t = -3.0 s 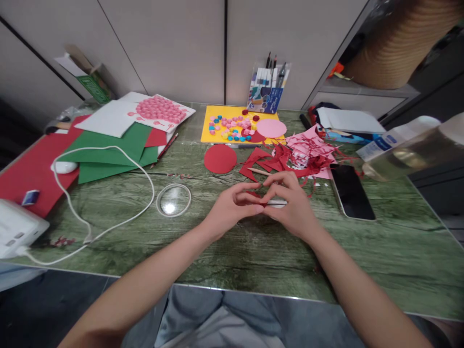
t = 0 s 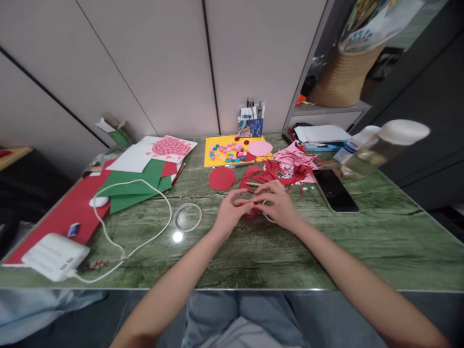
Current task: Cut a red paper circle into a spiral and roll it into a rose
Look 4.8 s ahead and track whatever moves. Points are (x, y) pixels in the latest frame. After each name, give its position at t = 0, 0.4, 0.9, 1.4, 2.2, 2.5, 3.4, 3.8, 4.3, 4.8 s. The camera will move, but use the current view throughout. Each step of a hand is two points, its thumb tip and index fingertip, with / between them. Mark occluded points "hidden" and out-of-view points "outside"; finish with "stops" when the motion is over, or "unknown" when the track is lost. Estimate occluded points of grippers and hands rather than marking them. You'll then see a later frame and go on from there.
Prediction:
left hand: (256, 204)/(248, 191) (260, 209)/(254, 196) (259, 208)/(252, 196) (255, 206)/(249, 193) (257, 207)/(250, 192) (258, 209)/(251, 192) (259, 209)/(253, 193) (262, 212)/(258, 197) (259, 210)/(253, 198) (255, 203)/(246, 191)
right hand: (254, 204)/(251, 202) (254, 208)/(259, 207) (254, 209)/(257, 206) (255, 207)/(247, 203) (255, 206)/(253, 205) (254, 208)/(250, 207) (255, 205)/(256, 204) (255, 208)/(259, 209) (254, 211)/(254, 208) (253, 203)/(248, 201)

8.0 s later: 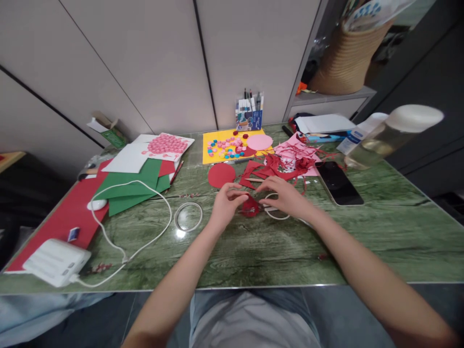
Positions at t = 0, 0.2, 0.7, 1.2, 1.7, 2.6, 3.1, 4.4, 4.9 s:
red paper spiral: (249, 206) (249, 205) (232, 188) (249, 209) (249, 207) (250, 209) (254, 213) (257, 210) (256, 210)
white-handled scissors: (269, 208) (269, 205) (289, 207) (295, 209) stops
left hand: (249, 196)/(242, 189) (244, 193)/(237, 186) (228, 183)/(221, 177) (241, 196)/(239, 187) (250, 200)/(242, 190) (251, 201)/(245, 192) (252, 205)/(247, 195) (253, 200)/(249, 192) (255, 202)/(251, 194)
right hand: (261, 202)/(257, 193) (273, 209)/(271, 205) (299, 210)/(294, 207) (270, 204)/(264, 197) (259, 197)/(259, 196) (253, 210)/(251, 204) (256, 203)/(253, 197) (256, 199)/(251, 195) (255, 203)/(256, 200)

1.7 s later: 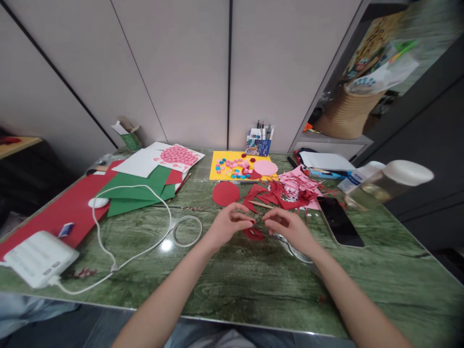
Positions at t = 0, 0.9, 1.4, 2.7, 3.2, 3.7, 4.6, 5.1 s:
red paper spiral: (253, 231) (254, 233) (256, 237) (260, 235) (259, 235) (256, 238) stops
left hand: (255, 224)/(248, 213) (256, 225)/(250, 214) (257, 230)/(252, 218) (258, 224)/(254, 215) (260, 227)/(256, 218) (259, 230)/(255, 220) stops
right hand: (264, 222)/(263, 221) (256, 235)/(255, 228) (259, 227)/(257, 221) (260, 223)/(255, 219) (258, 227)/(260, 225) (256, 232)/(258, 227) (257, 229)/(256, 227) (256, 231)/(255, 230)

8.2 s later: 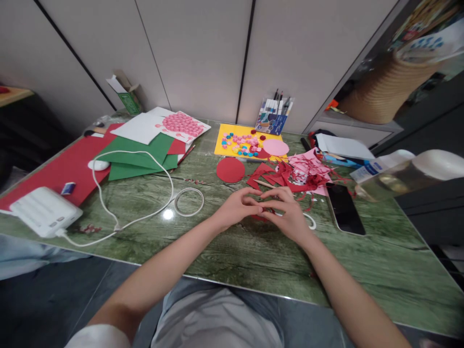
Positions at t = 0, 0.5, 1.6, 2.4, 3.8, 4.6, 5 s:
left hand: (266, 210)/(264, 196) (268, 210)/(266, 197) (264, 211)/(263, 197) (264, 211)/(262, 198) (268, 215)/(264, 201) (267, 212)/(261, 199) (264, 219)/(264, 203)

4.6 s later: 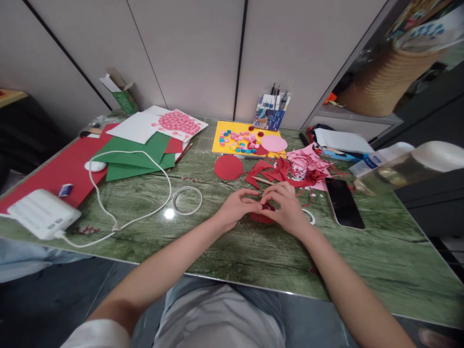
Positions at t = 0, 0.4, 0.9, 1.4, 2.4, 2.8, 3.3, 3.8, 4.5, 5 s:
red paper spiral: (263, 215) (258, 221) (261, 210) (258, 212) (260, 205) (262, 210) (257, 211) (260, 210) (262, 210) (264, 216)
left hand: (265, 208)/(259, 195) (262, 215)/(262, 200) (263, 203)/(259, 192) (261, 203)/(257, 191) (261, 196)/(260, 190) (266, 207)/(262, 196) (263, 209)/(260, 195) (264, 205)/(261, 193) (263, 201)/(260, 192) (268, 213)/(265, 200)
right hand: (257, 208)/(261, 205) (260, 216)/(257, 211) (260, 206)/(262, 201) (260, 207)/(259, 199) (258, 202)/(257, 197) (258, 207)/(261, 203) (257, 208)/(249, 203) (259, 206)/(255, 200) (260, 203)/(257, 199) (257, 214)/(262, 210)

